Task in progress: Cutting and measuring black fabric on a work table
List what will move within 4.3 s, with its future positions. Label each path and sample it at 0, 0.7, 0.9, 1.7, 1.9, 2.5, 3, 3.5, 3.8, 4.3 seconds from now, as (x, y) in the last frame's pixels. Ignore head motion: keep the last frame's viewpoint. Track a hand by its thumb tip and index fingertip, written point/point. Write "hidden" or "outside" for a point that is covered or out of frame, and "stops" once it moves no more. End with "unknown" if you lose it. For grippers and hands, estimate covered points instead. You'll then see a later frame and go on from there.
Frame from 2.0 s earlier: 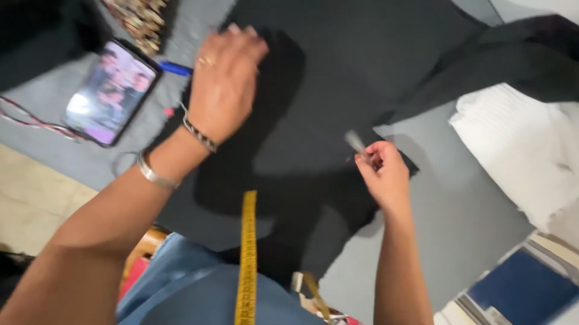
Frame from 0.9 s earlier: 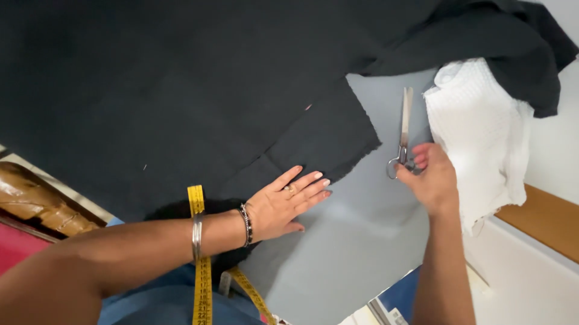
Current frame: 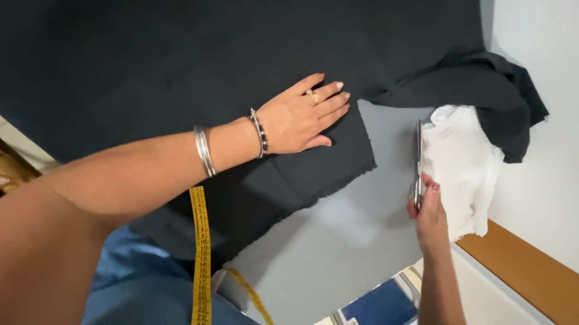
metal scissors: (418, 168) (419, 155) (410, 155) (382, 134) (380, 135) (380, 135) (379, 137) (376, 120) (376, 122) (377, 108)
left hand: (335, 145)/(348, 106) (331, 137)/(349, 104) (333, 138)/(346, 110) (334, 135)/(353, 102) (333, 137)/(353, 103) (332, 137)/(354, 104) (330, 137)/(354, 104) (332, 144)/(358, 112) (329, 144)/(357, 113) (331, 147)/(351, 118)
right hand: (437, 186)/(419, 179) (428, 188)/(402, 172) (384, 196)/(387, 180) (374, 166)/(378, 159) (371, 167)/(377, 158) (371, 167)/(380, 160) (370, 168)/(381, 163) (366, 153)/(374, 145) (366, 154)/(377, 150) (367, 141)/(376, 135)

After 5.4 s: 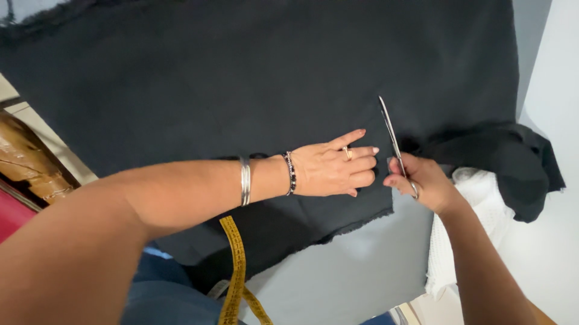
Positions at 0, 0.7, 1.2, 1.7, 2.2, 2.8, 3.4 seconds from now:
metal scissors: (396, 150) (397, 144) (392, 131) (391, 122) (388, 129) (505, 59) (467, 173)
large black fabric with frayed edges: (312, 116) (312, 116) (312, 116) (312, 116) (316, 106) (297, 145) (304, 145)
left hand: (355, 196)/(371, 175) (351, 196)/(371, 179) (351, 197)/(368, 181) (351, 197)/(366, 182) (365, 186)/(356, 179) (406, 94)/(380, 93) (303, 147)/(292, 155)
right hand: (386, 181)/(397, 179) (384, 177)/(398, 176) (379, 164)/(395, 160) (378, 158)/(389, 151) (379, 165)/(390, 158) (477, 80)/(490, 61) (417, 165)/(435, 152)

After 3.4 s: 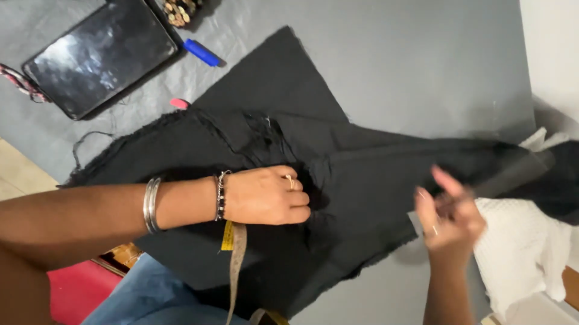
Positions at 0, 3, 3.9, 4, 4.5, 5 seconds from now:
metal scissors: (475, 191) (385, 180) (370, 156) (366, 160) (365, 155) (370, 154)
large black fabric with frayed edges: (321, 181) (325, 139) stops
left hand: (301, 200)/(293, 209) (327, 80)/(353, 19) (324, 66)/(306, 45) (327, 66)/(308, 44) (318, 72)/(326, 24) (313, 62)/(310, 19)
right hand: (422, 191)/(438, 174) (383, 220)/(386, 210) (368, 193)/(368, 184) (362, 199)/(365, 185) (359, 194)/(365, 183) (370, 192)/(371, 183)

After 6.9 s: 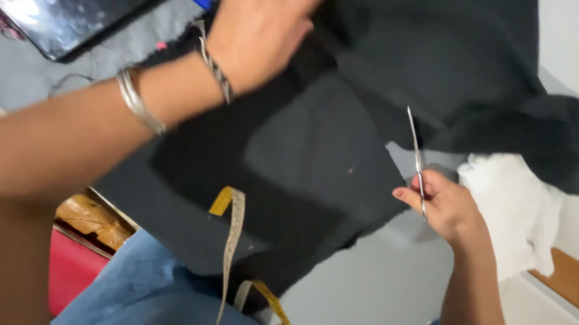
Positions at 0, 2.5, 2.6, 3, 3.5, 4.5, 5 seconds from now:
metal scissors: (418, 165) (469, 60) (482, 86) (371, 142) (376, 137) (365, 123) (421, 187)
right hand: (398, 192)/(420, 202) (442, 82)/(453, 88) (432, 115)/(448, 113) (362, 179)/(376, 174) (371, 173)/(371, 158) (355, 160)/(368, 148) (392, 219)/(414, 212)

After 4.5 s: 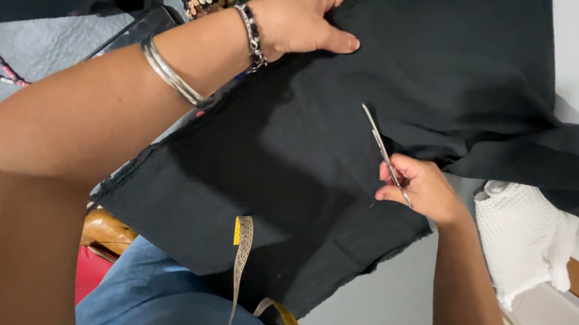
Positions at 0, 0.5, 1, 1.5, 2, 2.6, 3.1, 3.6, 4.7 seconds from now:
metal scissors: (387, 160) (440, 217) (458, 233) stops
large black fabric with frayed edges: (333, 131) (330, 142) (325, 182) (308, 203) (261, 219) (271, 225) (265, 215) (220, 261) (258, 243)
left hand: (357, 47)/(353, 7) (305, 85)/(313, 36) (238, 167)/(259, 149) (160, 250)/(161, 250) (122, 209)/(118, 204) (129, 185)/(113, 190) (180, 233)/(191, 215) (102, 234)/(112, 208) (108, 236)/(115, 218)
right hand: (378, 196)/(390, 185) (413, 248)/(434, 241) (446, 255)/(463, 248) (296, 280)/(301, 266) (252, 293)/(271, 278) (258, 293)/(264, 293) (251, 298)/(257, 296) outside (234, 305)/(227, 302)

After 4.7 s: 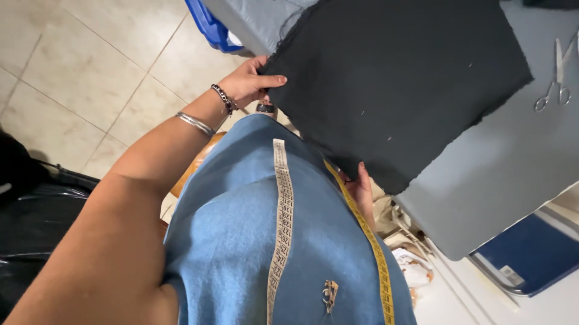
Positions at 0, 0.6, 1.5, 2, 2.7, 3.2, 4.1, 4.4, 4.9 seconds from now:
large black fabric with frayed edges: (412, 50) (422, 51) (421, 47) (440, 13) (454, 6) outside outside outside outside
left hand: (285, 80)/(284, 72) (284, 72)/(277, 67) (292, 59)/(282, 62) (263, 67)/(258, 55) outside outside outside outside outside
right hand: (361, 164)/(351, 168) (356, 162)/(349, 173) (378, 161)/(374, 168) (346, 163)/(347, 166) (490, 33)/(495, 37) (499, 33)/(503, 36) outside outside outside

